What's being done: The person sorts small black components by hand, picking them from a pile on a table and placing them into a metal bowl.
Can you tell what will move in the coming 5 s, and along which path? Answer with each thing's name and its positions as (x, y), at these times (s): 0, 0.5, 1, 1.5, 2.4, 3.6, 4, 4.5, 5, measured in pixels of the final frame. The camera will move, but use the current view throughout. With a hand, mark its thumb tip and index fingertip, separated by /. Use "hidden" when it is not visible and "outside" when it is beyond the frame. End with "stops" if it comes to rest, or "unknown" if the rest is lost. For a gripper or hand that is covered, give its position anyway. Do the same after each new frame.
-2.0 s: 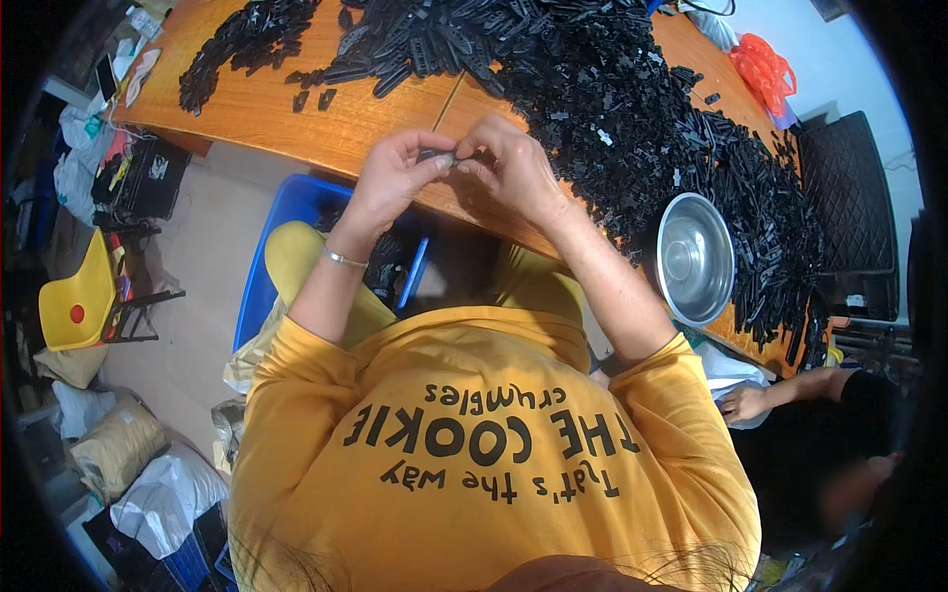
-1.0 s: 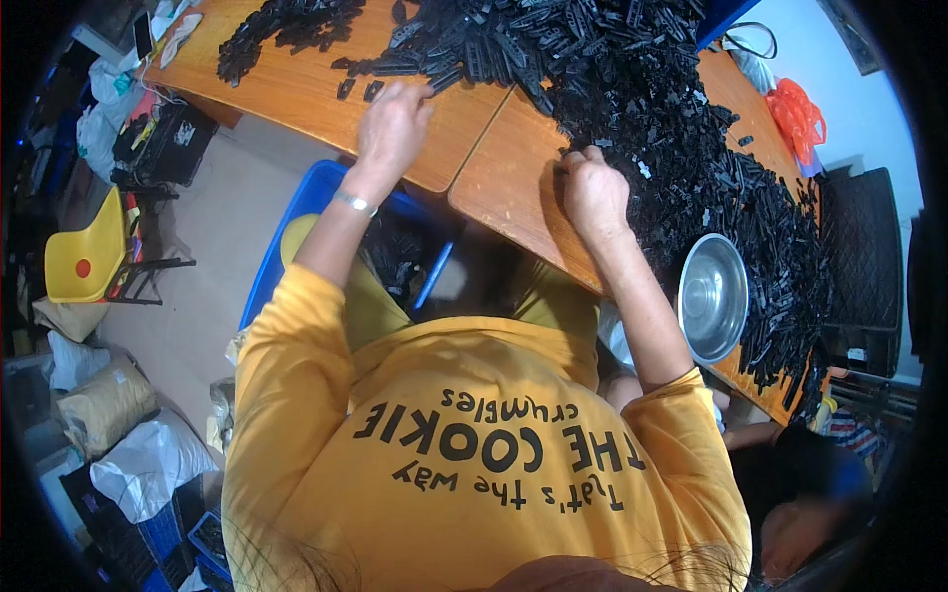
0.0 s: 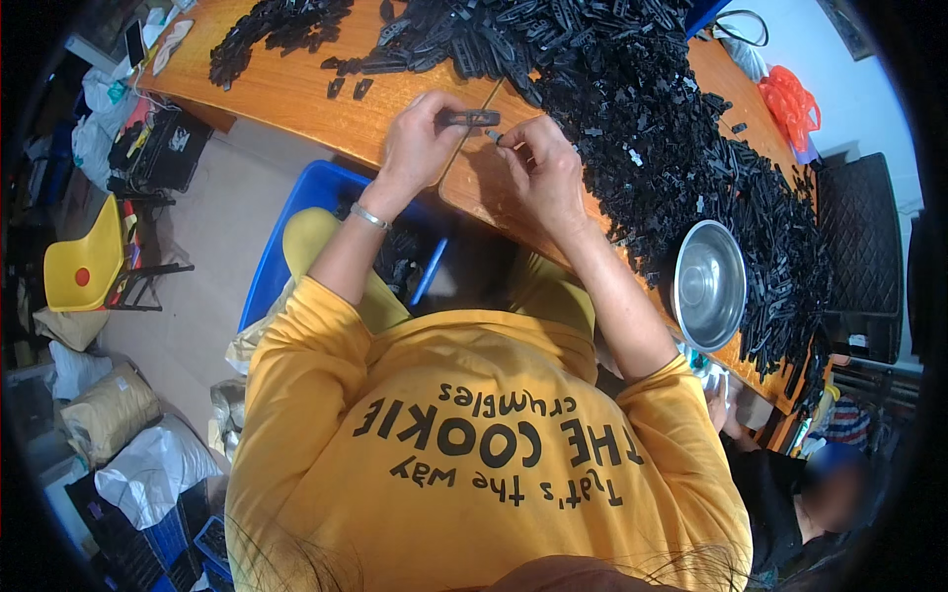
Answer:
long black plastic shell: (470, 118) (481, 130) (478, 144) (470, 170) hidden hidden hidden hidden hidden
long black plastic shell: hidden hidden hidden hidden hidden (487, 129) (473, 147) (473, 176) (459, 213)
small black clip: hidden hidden hidden hidden (558, 146) (494, 132) (486, 142) hidden hidden
left hand: (459, 127)/(458, 112) (486, 142)/(491, 118) (482, 156)/(487, 135) (466, 180)/(472, 154) (452, 61)/(470, 49) (472, 127)/(481, 110) (460, 126)/(482, 121) (473, 155)/(485, 161) (458, 222)/(464, 194)
right hand: (504, 153)/(512, 145) (511, 146)/(514, 137) (510, 156)/(509, 148) (474, 189)/(489, 177) (564, 155)/(571, 147) (508, 150)/(517, 140) (498, 164)/(501, 156) (497, 190)/(502, 181) (466, 229)/(477, 212)

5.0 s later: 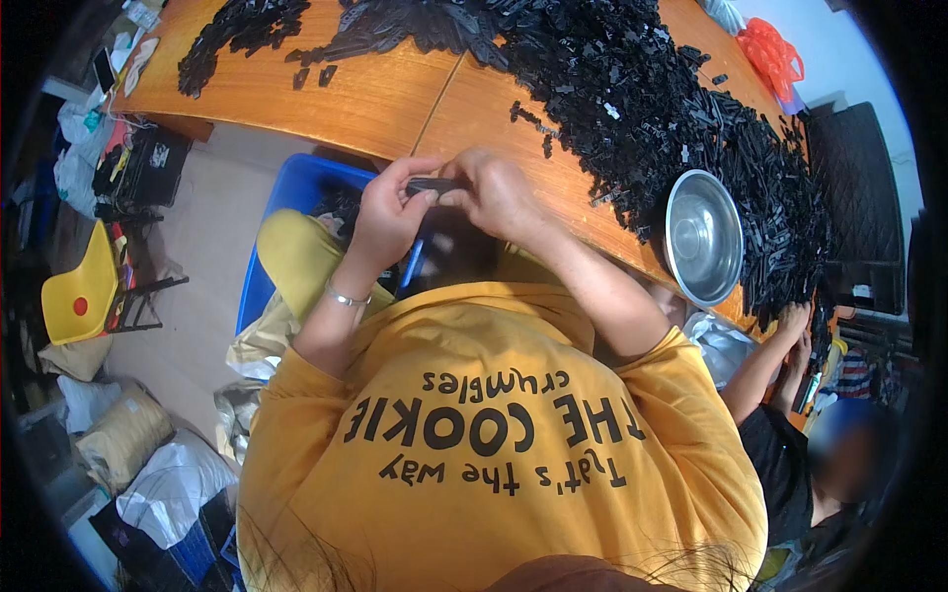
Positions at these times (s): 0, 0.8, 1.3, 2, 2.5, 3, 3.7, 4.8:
long black plastic shell: hidden hidden (456, 59) (475, 96) (475, 96) (471, 113) (468, 149) hidden
small black clip: hidden hidden (527, 171) (488, 104) (488, 104) (477, 116) hidden hidden
left hand: (435, 194)/(439, 166) (447, 52)/(459, 42) (449, 75)/(445, 69) (462, 110)/(475, 83) (467, 104)/(480, 80) (456, 89)/(477, 90) (469, 159)/(474, 134) (490, 81)/(488, 73)
right hand: (444, 200)/(454, 182) (542, 155)/(547, 144) (533, 176)/(531, 163) (495, 110)/(508, 105) (498, 113)/(507, 105) (494, 131)/(499, 119) (475, 169)/(489, 151) (529, 125)/(527, 111)

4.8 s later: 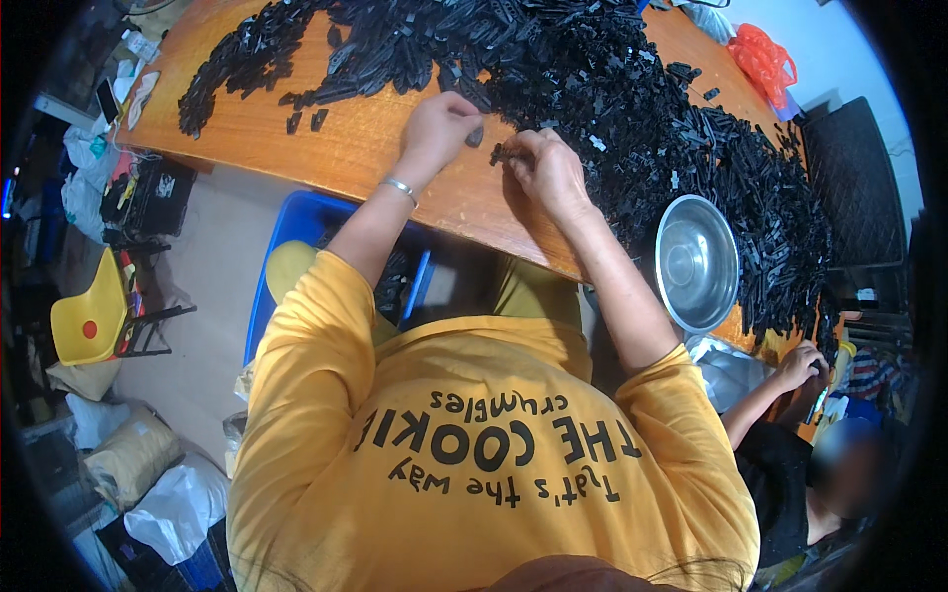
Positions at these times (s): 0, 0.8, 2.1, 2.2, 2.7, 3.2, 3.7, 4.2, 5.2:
long black plastic shell: hidden hidden hidden (449, 78) (459, 119) (457, 120) (452, 122) (447, 151) (362, 207)
small black clip: (505, 152) (475, 137) hidden hidden hidden hidden hidden hidden hidden
small black clip: hidden hidden hidden hidden (477, 132) (469, 127) (466, 130) (456, 147) hidden
left hand: (479, 119)/(478, 111) (463, 142)/(461, 112) (461, 89)/(437, 77) (462, 89)/(438, 79) (456, 130)/(459, 109) (460, 136)/(462, 107) (444, 122)/(456, 103) (442, 123)/(464, 128) (381, 210)/(385, 196)
right hand: (519, 163)/(516, 148) (482, 148)/(493, 140) (492, 157)/(506, 158) (489, 163)/(497, 161) (476, 142)/(488, 132) (475, 134)/(485, 128) (479, 142)/(486, 136) (483, 151)/(477, 146) (512, 185)/(517, 177)

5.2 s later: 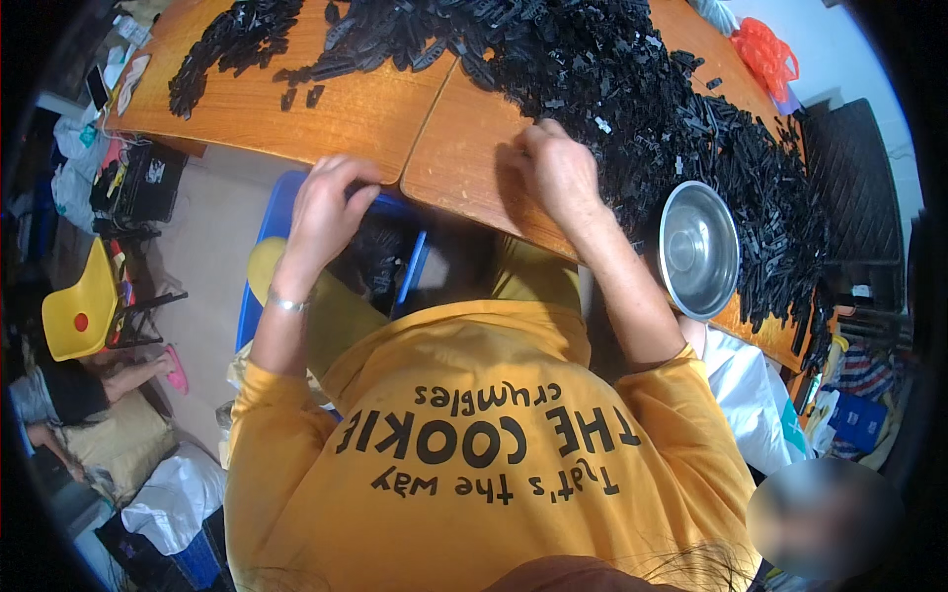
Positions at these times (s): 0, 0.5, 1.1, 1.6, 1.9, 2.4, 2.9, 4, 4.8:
long black plastic shell: hidden hidden (463, 102) (471, 106) (461, 105) (455, 134) (458, 155) hidden hidden
small black clip: hidden hidden (487, 115) (482, 107) (480, 116) (462, 132) hidden hidden hidden
left hand: (375, 190)/(381, 175) (470, 80)/(474, 72) (453, 98)/(461, 82) (464, 112)/(463, 85) (452, 103)/(461, 84) (448, 105)/(469, 111) (464, 156)/(468, 143) (355, 127)/(356, 112) (398, 105)/(396, 106)
right hand: (512, 165)/(518, 156) (521, 170)/(525, 165) (494, 121)/(500, 116) (489, 117)/(498, 111) (492, 129)/(497, 121) (488, 139)/(484, 133) (483, 163)/(491, 147) (505, 91)/(501, 84) (475, 151)/(473, 144)

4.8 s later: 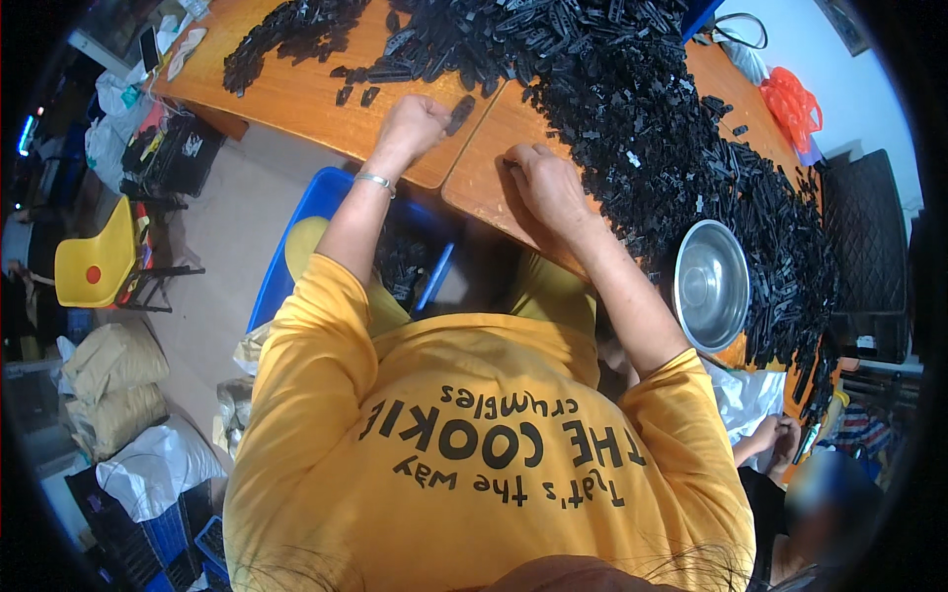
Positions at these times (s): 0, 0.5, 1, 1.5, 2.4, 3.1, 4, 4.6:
long black plastic shell: (459, 114) (471, 122) (496, 129) (498, 146) (485, 146) (485, 162) (468, 191) hidden
small black clip: (508, 163) (500, 158) (511, 131) (515, 131) (488, 148) hidden hidden hidden
left hand: (449, 118)/(447, 118) (467, 130)/(464, 113) (492, 138)/(495, 120) (490, 137)/(501, 129) (472, 123)/(486, 127) (484, 143)/(501, 151) (470, 201)/(477, 171) (385, 89)/(387, 79)
right hand: (517, 170)/(515, 163) (509, 168)/(513, 161) (522, 143)/(525, 136) (524, 143)/(529, 135) (506, 160)/(508, 148) (502, 186)/(510, 171) (477, 208)/(492, 197) (568, 139)/(564, 136)

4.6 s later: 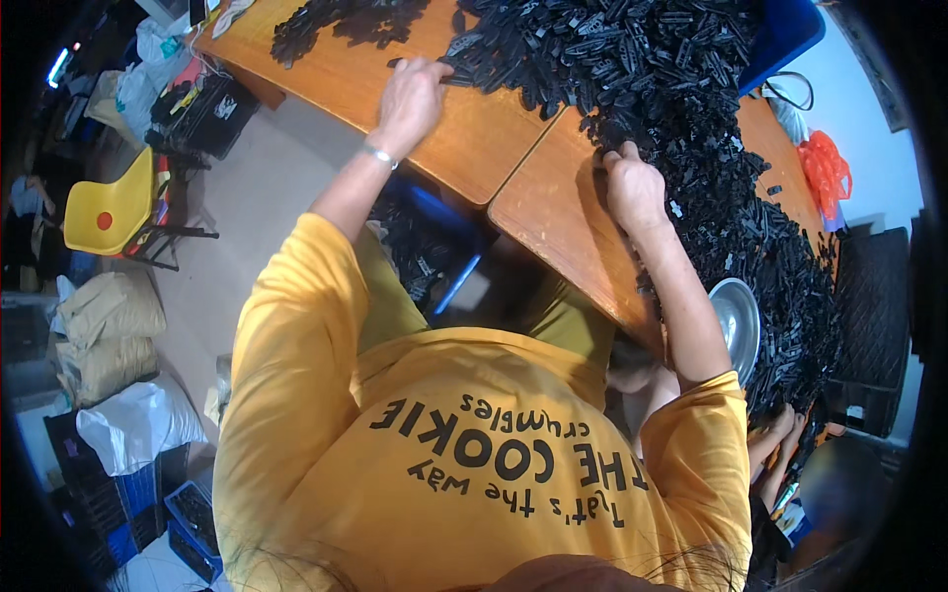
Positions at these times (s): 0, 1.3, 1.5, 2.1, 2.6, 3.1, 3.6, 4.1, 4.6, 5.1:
long black plastic shell: (449, 74) (535, 147) (539, 151) (544, 163) (533, 153) (509, 178) hidden hidden hidden hidden
long black plastic shell: hidden hidden hidden hidden hidden hidden hidden hidden (460, 66) (489, 101)
small black clip: hidden hidden hidden hidden hidden hidden hidden hidden (571, 210) (548, 150)
left hand: (441, 90)/(444, 79) (538, 160)/(541, 135) (543, 163)/(547, 137) (533, 162)/(549, 147) (536, 166)/(544, 141) (523, 191)/(523, 161) (432, 174)/(432, 159) (416, 72)/(411, 58) (453, 72)/(449, 59) (486, 111)/(483, 95)
right hand: (615, 174)/(611, 170) (556, 166)/(566, 160) (559, 171)/(568, 164) (557, 162)/(564, 157) (553, 168)/(560, 164) (507, 203)/(534, 195) (588, 208)/(586, 199) (592, 214)/(590, 201) (578, 221)/(578, 207) (554, 168)/(562, 163)

